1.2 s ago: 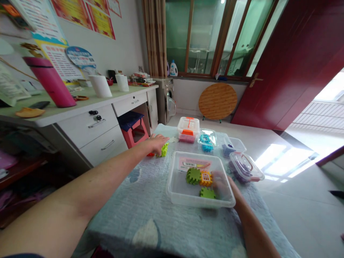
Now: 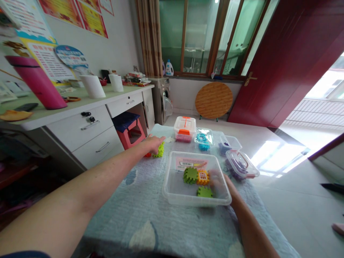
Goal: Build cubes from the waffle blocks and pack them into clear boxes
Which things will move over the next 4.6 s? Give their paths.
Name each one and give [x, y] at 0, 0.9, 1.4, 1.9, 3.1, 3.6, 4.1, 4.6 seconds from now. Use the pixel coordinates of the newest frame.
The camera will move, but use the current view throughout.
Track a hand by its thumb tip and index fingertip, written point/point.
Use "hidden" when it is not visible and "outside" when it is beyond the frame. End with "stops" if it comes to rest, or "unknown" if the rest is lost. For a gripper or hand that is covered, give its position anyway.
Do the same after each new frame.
lime green waffle block stack: [159, 150] [180, 158] [190, 187] [192, 190] [195, 190] [191, 190] stops
left hand: [155, 153]/[164, 141] [173, 166]/[183, 156] [184, 194]/[187, 186] [187, 199]/[191, 193] [187, 200]/[189, 199] [173, 144]/[178, 142] [151, 158]/[162, 148] [153, 158]/[160, 152]

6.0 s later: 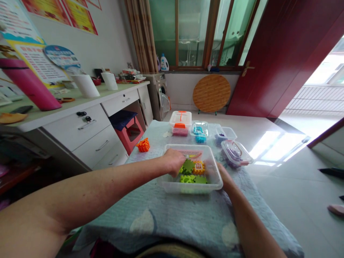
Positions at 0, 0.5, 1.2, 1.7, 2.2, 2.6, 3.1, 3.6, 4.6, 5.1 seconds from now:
left hand: [174, 176]/[178, 168] [172, 174]/[177, 168] [174, 172]/[179, 169] [176, 168]/[179, 165] unknown

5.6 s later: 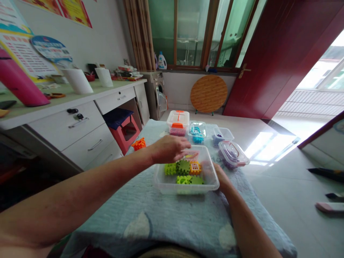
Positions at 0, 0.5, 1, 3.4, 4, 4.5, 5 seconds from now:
orange waffle block stack: [139, 145] [139, 145] [141, 144] [184, 179] [179, 180] [179, 181] [172, 178]
left hand: [184, 154]/[189, 151] [133, 151]/[139, 132] [139, 152]/[143, 139] [166, 185]/[166, 185] [195, 183]/[191, 174] [193, 184]/[192, 182] [175, 179]/[174, 178]

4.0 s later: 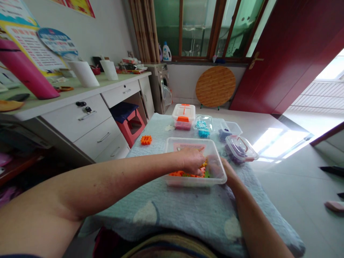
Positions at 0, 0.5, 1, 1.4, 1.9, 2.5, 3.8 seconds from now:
orange waffle block stack: [185, 173] [185, 173] [178, 170] stops
orange waffle block stack: [146, 140] [146, 140] [146, 140] [146, 140] [146, 140] [146, 140] [181, 150]
left hand: [201, 176]/[198, 168] [199, 177]/[198, 175] [182, 172]/[181, 170] [175, 170]/[179, 173] [178, 168]/[184, 168] [144, 143]/[149, 129] [178, 159]/[182, 150]

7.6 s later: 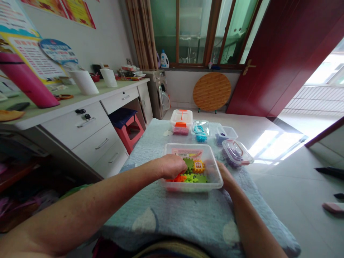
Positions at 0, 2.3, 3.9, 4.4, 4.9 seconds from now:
large clear plastic box: [192, 167] [188, 166] [167, 161] [171, 158] [166, 151]
left hand: [175, 175]/[179, 177] [158, 157]/[164, 153] [144, 169]/[150, 158] [151, 166]/[153, 157] [156, 150]/[151, 139]
right hand: [204, 169]/[201, 165] [204, 168]/[200, 155] [204, 183]/[190, 169] [206, 190]/[188, 173] [205, 175]/[194, 166]

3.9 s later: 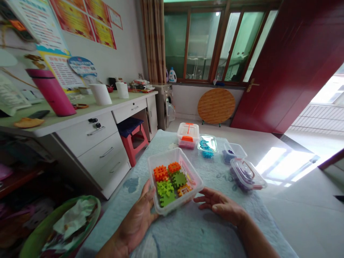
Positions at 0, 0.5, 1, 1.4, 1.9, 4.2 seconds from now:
large clear plastic box: [174, 179] [179, 176] [174, 168] [183, 171] [194, 163] hidden
left hand: [152, 187]/[156, 175] [160, 186]/[159, 173] [165, 167]/[159, 153] [187, 179]/[176, 153] [191, 190]/[192, 157] unknown
right hand: [214, 209]/[198, 190] [218, 219]/[196, 195] [215, 199]/[203, 187] [207, 193]/[204, 179] [199, 194]/[206, 172] [203, 193]/[204, 176]

